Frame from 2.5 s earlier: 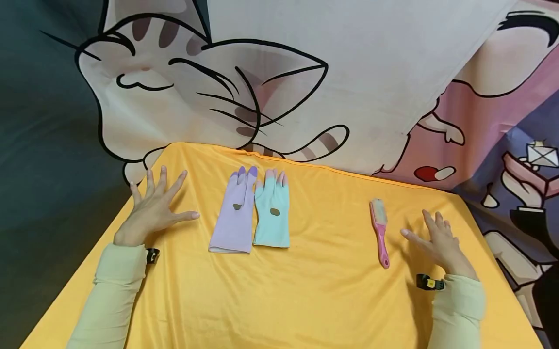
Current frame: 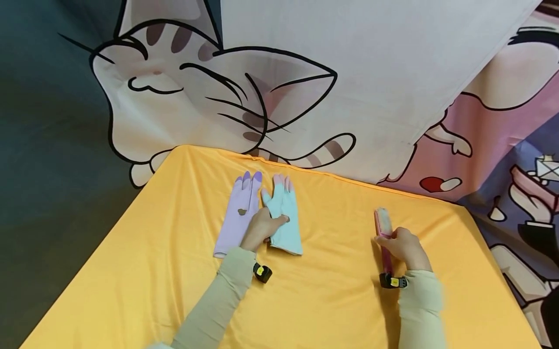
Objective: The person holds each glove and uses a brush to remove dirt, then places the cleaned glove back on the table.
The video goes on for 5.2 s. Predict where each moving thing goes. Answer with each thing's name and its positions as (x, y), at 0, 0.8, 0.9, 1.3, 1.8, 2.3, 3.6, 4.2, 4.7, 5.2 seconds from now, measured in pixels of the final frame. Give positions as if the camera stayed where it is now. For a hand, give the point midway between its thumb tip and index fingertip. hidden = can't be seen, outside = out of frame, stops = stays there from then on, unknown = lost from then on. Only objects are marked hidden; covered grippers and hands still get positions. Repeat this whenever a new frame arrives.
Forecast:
mint green rubber glove: (284, 215) (286, 215) (287, 215) (292, 215) (290, 215) (287, 213) (296, 209) (297, 209) (311, 218) (314, 217)
pink cleaning brush: (384, 239) (384, 240) (384, 239) (385, 240) (384, 240) (385, 240) (375, 222) (374, 208) (368, 218) (349, 212)
left hand: (281, 220) (283, 216) (287, 214) (287, 213) (284, 207) (288, 200) (296, 193) (299, 195) (317, 204) (321, 201)
right hand: (385, 241) (386, 242) (386, 241) (386, 241) (387, 242) (387, 242) (374, 216) (375, 205) (364, 215) (347, 208)

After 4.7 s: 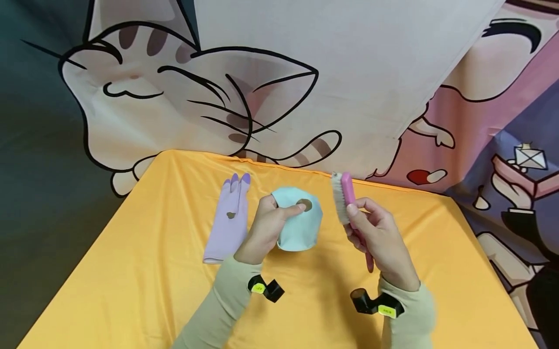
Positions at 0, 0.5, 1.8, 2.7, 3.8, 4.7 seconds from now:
mint green rubber glove: (298, 218) (300, 217) (295, 215) (278, 206) (289, 214) (291, 217)
pink cleaning brush: (354, 215) (334, 210) (328, 212) (313, 211) (320, 208) (325, 206)
left hand: (303, 204) (306, 201) (306, 197) (283, 188) (300, 197) (299, 202)
right hand: (349, 213) (332, 207) (330, 210) (315, 212) (322, 207) (327, 205)

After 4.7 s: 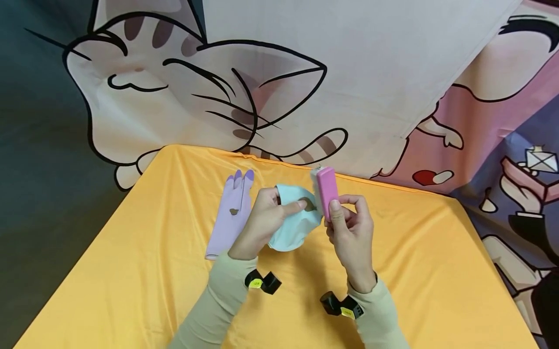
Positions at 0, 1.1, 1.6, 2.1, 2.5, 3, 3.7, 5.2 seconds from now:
mint green rubber glove: (296, 216) (290, 207) (290, 206) (294, 205) (288, 200) (298, 213) (280, 201) (286, 204)
pink cleaning brush: (332, 206) (325, 207) (333, 204) (328, 204) (330, 204) (327, 205) (317, 207) (322, 206)
left hand: (305, 201) (294, 186) (294, 189) (296, 186) (287, 182) (307, 195) (280, 180) (291, 190)
right hand: (334, 204) (327, 205) (335, 203) (331, 202) (331, 201) (329, 203) (321, 205) (324, 204)

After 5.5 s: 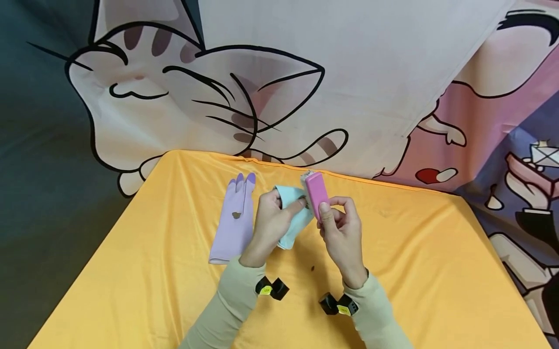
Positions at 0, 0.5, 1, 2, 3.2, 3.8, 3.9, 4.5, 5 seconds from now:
mint green rubber glove: (294, 214) (286, 209) (293, 209) (294, 212) (293, 212) (287, 205) (288, 205) (302, 218) (292, 215)
pink cleaning brush: (321, 208) (319, 209) (329, 208) (326, 210) (327, 209) (332, 207) (336, 205) (329, 209) (320, 211)
left hand: (303, 198) (291, 189) (302, 198) (300, 194) (298, 192) (283, 182) (284, 183) (313, 205) (299, 197)
right hand: (324, 206) (322, 208) (331, 208) (328, 209) (330, 209) (335, 206) (339, 204) (333, 207) (322, 210)

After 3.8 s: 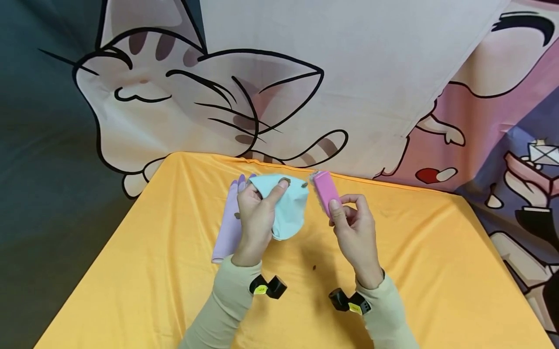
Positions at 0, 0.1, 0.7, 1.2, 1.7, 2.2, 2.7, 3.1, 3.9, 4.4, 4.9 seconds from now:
mint green rubber glove: (287, 204) (288, 204) (303, 217) (292, 213) (290, 209) (299, 212) (289, 207) (301, 216) (293, 209) stops
pink cleaning brush: (332, 206) (336, 204) (329, 207) (320, 210) stops
left hand: (283, 181) (284, 182) (313, 204) (299, 196) (295, 192) (307, 199) (292, 189) (309, 201) (298, 191) (304, 195) (297, 189)
right hand: (334, 204) (339, 203) (333, 205) (322, 209) (325, 208) stops

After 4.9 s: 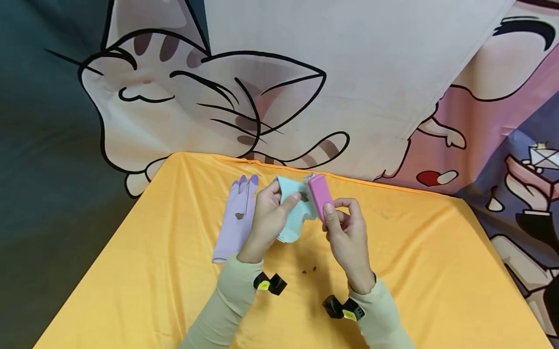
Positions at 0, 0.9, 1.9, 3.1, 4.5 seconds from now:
right hand: (328, 207) (316, 211) (321, 210) (321, 210) (327, 208)

